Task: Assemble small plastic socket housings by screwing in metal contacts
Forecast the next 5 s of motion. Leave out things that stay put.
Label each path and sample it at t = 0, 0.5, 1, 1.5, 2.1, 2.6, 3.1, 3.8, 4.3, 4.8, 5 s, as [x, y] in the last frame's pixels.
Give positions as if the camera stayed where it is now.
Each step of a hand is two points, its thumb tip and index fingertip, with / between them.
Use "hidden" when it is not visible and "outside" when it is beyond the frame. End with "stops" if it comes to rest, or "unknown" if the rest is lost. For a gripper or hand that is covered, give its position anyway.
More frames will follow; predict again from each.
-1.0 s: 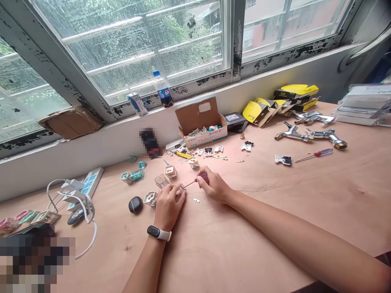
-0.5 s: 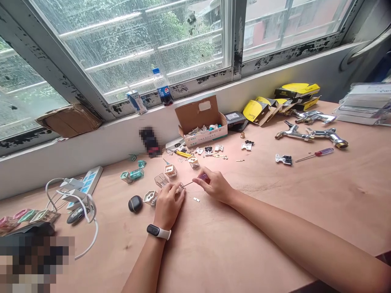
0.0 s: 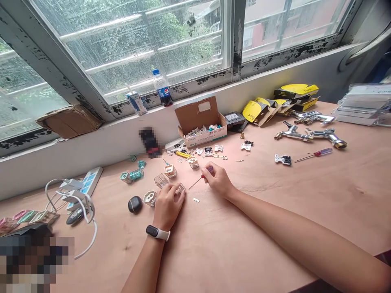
small socket terminal block: [180, 189] [181, 188] [182, 189] [183, 188] hidden hidden [185, 191] [185, 190] [190, 190] stops
small metal contact: [196, 199] [196, 199] [196, 199] [196, 199] [196, 201] hidden hidden [178, 186] [184, 186] stops
left hand: [183, 190]/[181, 184] [185, 190]/[182, 184] [185, 191]/[183, 184] [185, 191]/[184, 185] [195, 200]/[195, 200] [195, 198]/[197, 201] [185, 188]/[185, 189] [177, 182]/[177, 184] [185, 184]/[185, 186] stops

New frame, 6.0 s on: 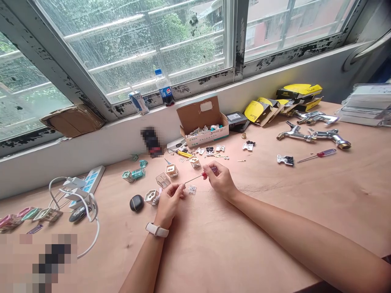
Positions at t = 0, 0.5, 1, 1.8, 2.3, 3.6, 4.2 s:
left hand: [186, 183]/[186, 187] [186, 183]/[186, 187] [186, 184]/[186, 187] [185, 184]/[186, 187] [195, 194]/[189, 186] [189, 199]/[192, 185] [192, 196]/[189, 190]

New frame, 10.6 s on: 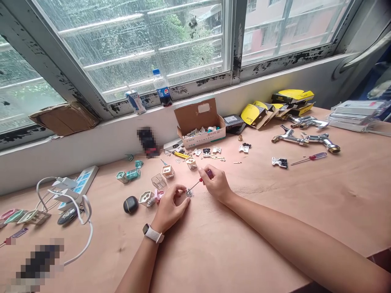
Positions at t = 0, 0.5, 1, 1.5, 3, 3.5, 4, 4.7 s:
small socket terminal block: [189, 193] [189, 192] [189, 192] [182, 189] [178, 187] stops
left hand: [188, 197]/[186, 191] [188, 196]/[187, 191] [188, 195]/[188, 190] [185, 192]/[184, 187] [181, 190]/[180, 183] stops
right hand: [199, 169]/[203, 178] [198, 170]/[203, 180] [197, 172]/[202, 181] [194, 177]/[197, 182] stops

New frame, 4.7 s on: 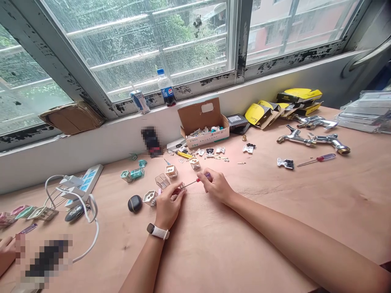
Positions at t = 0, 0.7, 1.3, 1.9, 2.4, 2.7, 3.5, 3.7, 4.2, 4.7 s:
small socket terminal block: [181, 187] [181, 187] [182, 187] [182, 187] [183, 188] [183, 188] [191, 193] stops
left hand: [184, 190]/[183, 184] [185, 189]/[184, 183] [184, 190]/[183, 183] [185, 190]/[184, 183] [186, 191]/[185, 184] [187, 192]/[185, 185] [172, 191]/[176, 183] [166, 192]/[170, 183] [174, 190]/[178, 183] [175, 189]/[175, 181]
right hand: [198, 175]/[200, 181] [198, 175]/[199, 180] [197, 175]/[201, 182] [198, 175]/[202, 183] [197, 174]/[202, 182] [198, 172]/[208, 185] [201, 178]/[202, 175] [192, 194]/[187, 190] [194, 198]/[188, 198] [193, 195]/[192, 193]

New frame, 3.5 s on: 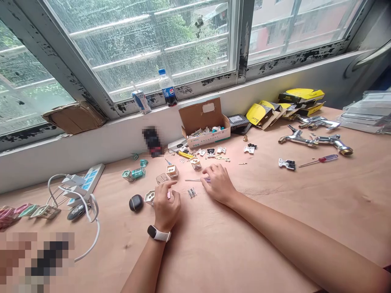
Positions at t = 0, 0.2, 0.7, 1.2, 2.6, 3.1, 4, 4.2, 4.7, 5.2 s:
red and purple handled screwdriver: [200, 180] [193, 184] stops
pink socket faceplate: [169, 194] [169, 194] [169, 194] [172, 196] [186, 193] [186, 193] [187, 193] [188, 192] [190, 187] [191, 185]
left hand: [173, 190]/[177, 183] [168, 192]/[172, 183] [175, 190]/[179, 183] [176, 189]/[176, 181] [191, 196]/[191, 183] [190, 196]/[193, 184] [193, 193]/[191, 181] [193, 195]/[189, 177] [173, 188]/[172, 174] [172, 186]/[171, 183]
right hand: [202, 178]/[203, 175] [193, 194]/[188, 190] [195, 198]/[189, 198] [195, 195]/[193, 193] [194, 196]/[188, 192] [192, 194]/[189, 192] [191, 188]/[201, 194] [191, 188]/[194, 187] [194, 189]/[190, 182] [194, 186]/[192, 180]

